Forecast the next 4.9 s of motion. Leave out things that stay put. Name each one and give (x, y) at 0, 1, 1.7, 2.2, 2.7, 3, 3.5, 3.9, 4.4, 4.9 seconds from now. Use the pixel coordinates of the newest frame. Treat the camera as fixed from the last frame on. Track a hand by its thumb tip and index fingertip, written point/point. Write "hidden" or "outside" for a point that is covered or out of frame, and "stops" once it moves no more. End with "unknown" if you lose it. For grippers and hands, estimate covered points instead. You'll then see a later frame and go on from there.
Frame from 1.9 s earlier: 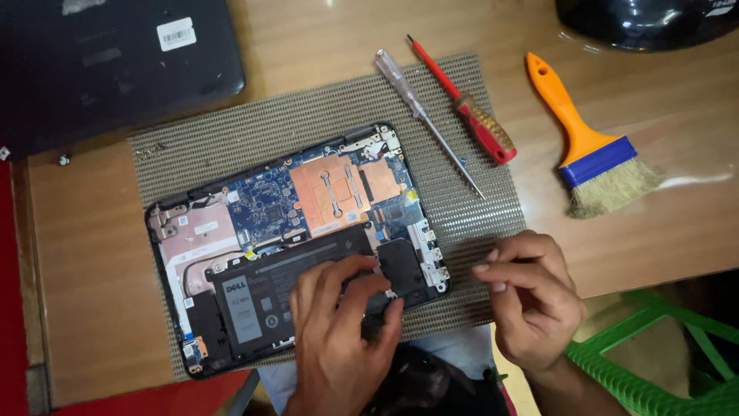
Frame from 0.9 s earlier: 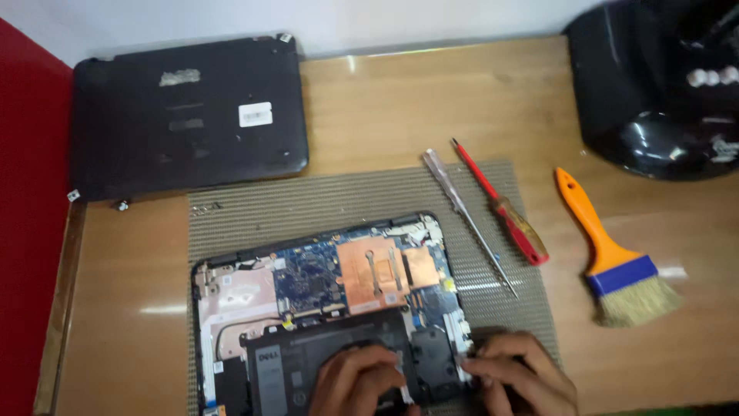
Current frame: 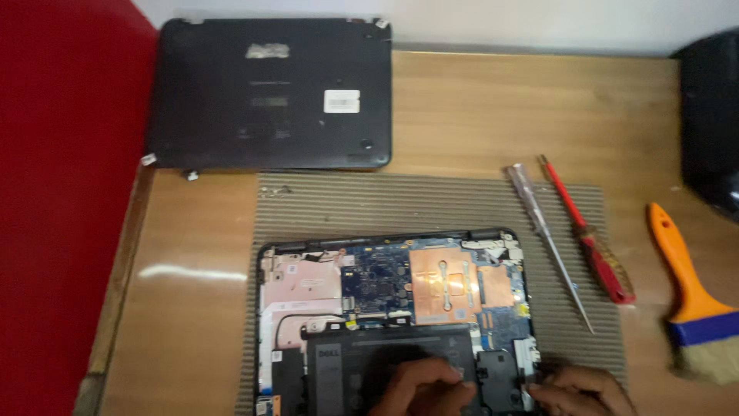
small silver metal bracket: hidden (286, 394) outside outside outside outside outside outside outside outside
left hand: (473, 385)/(459, 375) (287, 389)/(288, 373) outside outside outside outside outside outside outside outside
right hand: (538, 409)/(538, 391) (559, 390)/(542, 382) outside outside outside outside outside outside outside/(352, 410) outside

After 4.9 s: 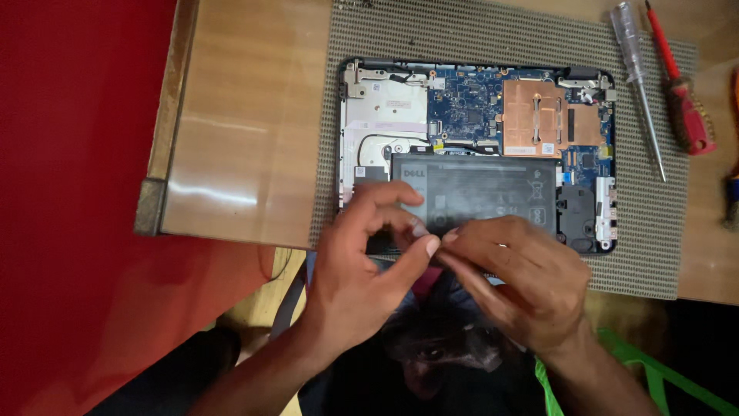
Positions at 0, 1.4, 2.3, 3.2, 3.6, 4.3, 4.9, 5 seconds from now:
small silver metal bracket: (432, 238) (406, 248) (420, 248) (433, 245) stops
left hand: (431, 242)/(418, 206) (379, 259)/(386, 249) (408, 250)/(402, 252) (418, 246)/(416, 246) (426, 256)/(428, 248) (426, 248)/(423, 240) (422, 261)/(418, 237) (417, 264)/(416, 239)
right hand: (438, 257)/(451, 243) (437, 267)/(423, 244) (445, 278)/(441, 256) (454, 275)/(452, 252) (447, 276)/(446, 248) (501, 274)/(501, 257) (569, 260)/(572, 254) (562, 265)/(564, 255)

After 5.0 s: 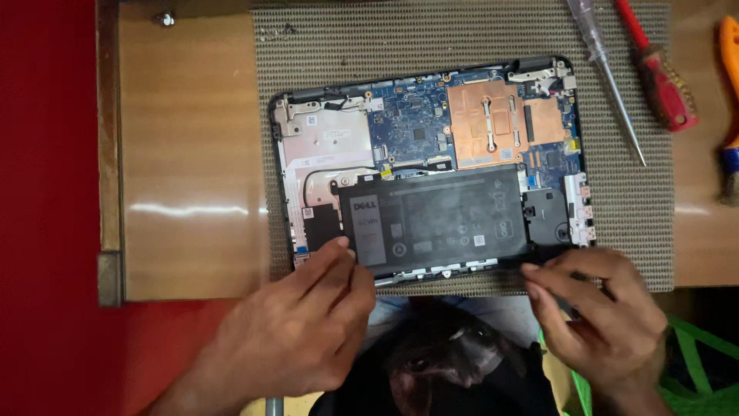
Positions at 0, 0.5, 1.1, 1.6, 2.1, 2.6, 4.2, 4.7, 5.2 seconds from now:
small silver metal bracket: (386, 281) (386, 279) (397, 276) (444, 275) (428, 273) (420, 274) hidden (585, 225) (622, 213)
left hand: (368, 307)/(366, 278) (362, 283)/(360, 285) (373, 270)/(369, 281) (427, 285)/(416, 285) (408, 294)/(409, 278) (387, 276)/(399, 275) (419, 343)/(415, 335) (369, 375)/(365, 379) (325, 399)/(322, 403)
right hand: (532, 277)/(533, 266) (495, 296)/(493, 283) (486, 294)/(483, 280) (479, 298)/(475, 281) (455, 292)/(447, 275) (447, 288)/(442, 271) (451, 321)/(455, 312) (611, 225)/(619, 232) (653, 213)/(659, 216)

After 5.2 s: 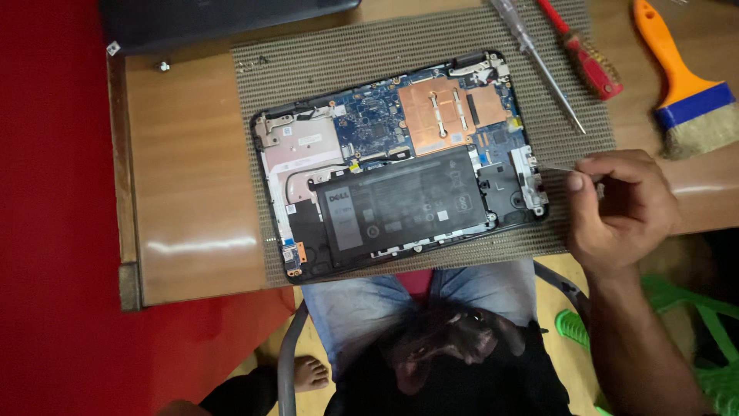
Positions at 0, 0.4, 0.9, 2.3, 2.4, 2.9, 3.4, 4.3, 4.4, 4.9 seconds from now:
small silver metal bracket: (559, 171) (554, 169) (547, 169) (534, 167) (505, 168) (290, 46) (307, 58) (316, 88) (317, 89) (312, 85)
left hand: (341, 408)/(338, 412) (328, 374)/(325, 376) (335, 378)/(325, 377) (372, 354)/(350, 372) (357, 272)/(361, 248) (272, 47)/(289, 48) (285, 59)/(289, 53) (258, 73)/(283, 67) (256, 74)/(285, 68) (268, 91)/(301, 80)
right hand: (584, 167)/(589, 169) (574, 166)/(581, 168) (565, 166)/(573, 165) (550, 174)/(556, 167) (523, 178)/(530, 173) (303, 41)/(294, 19) (333, 64)/(319, 47) (333, 87)/(326, 80) (337, 90)/(329, 80) (325, 83)/(321, 78)

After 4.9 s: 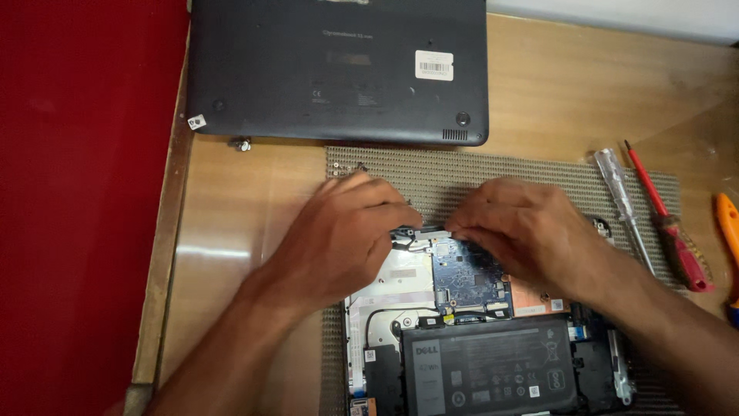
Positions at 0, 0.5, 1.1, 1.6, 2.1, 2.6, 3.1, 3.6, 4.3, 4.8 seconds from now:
small silver metal bracket: (434, 235) (433, 236) (442, 232) (442, 233) (440, 203) (432, 214) (441, 223) (436, 227) (470, 231) (487, 228)
left hand: (380, 227)/(419, 223) (377, 234)/(421, 224) (389, 248)/(423, 244) (427, 239)/(432, 236) (420, 218)/(410, 193) (418, 214)/(427, 206) (424, 222)/(423, 223) (412, 207)/(405, 231) (462, 256)/(452, 233) (458, 272)/(457, 236)
right hand: (452, 238)/(447, 230) (452, 235)/(445, 231) (469, 225)/(456, 217) (455, 234)/(446, 223) (441, 223)/(429, 204) (439, 223)/(437, 209) (444, 228)/(435, 210) (440, 226)/(429, 208) (470, 227)/(472, 215) (486, 226)/(496, 211)

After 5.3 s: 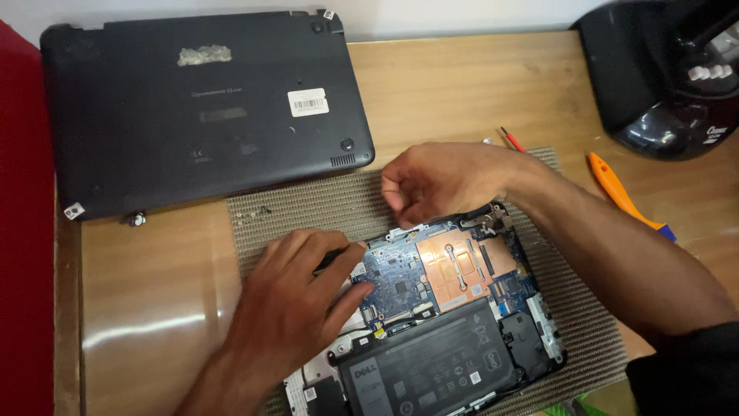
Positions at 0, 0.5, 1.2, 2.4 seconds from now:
small silver metal bracket: (403, 232) (403, 234) (415, 226) (437, 224)
left hand: (372, 284)/(363, 253) (372, 288)/(364, 252) (400, 229)/(393, 229) (413, 220)/(423, 228)
right hand: (402, 227)/(407, 213) (409, 225)/(404, 217) (418, 222)/(423, 212) (457, 232)/(442, 212)

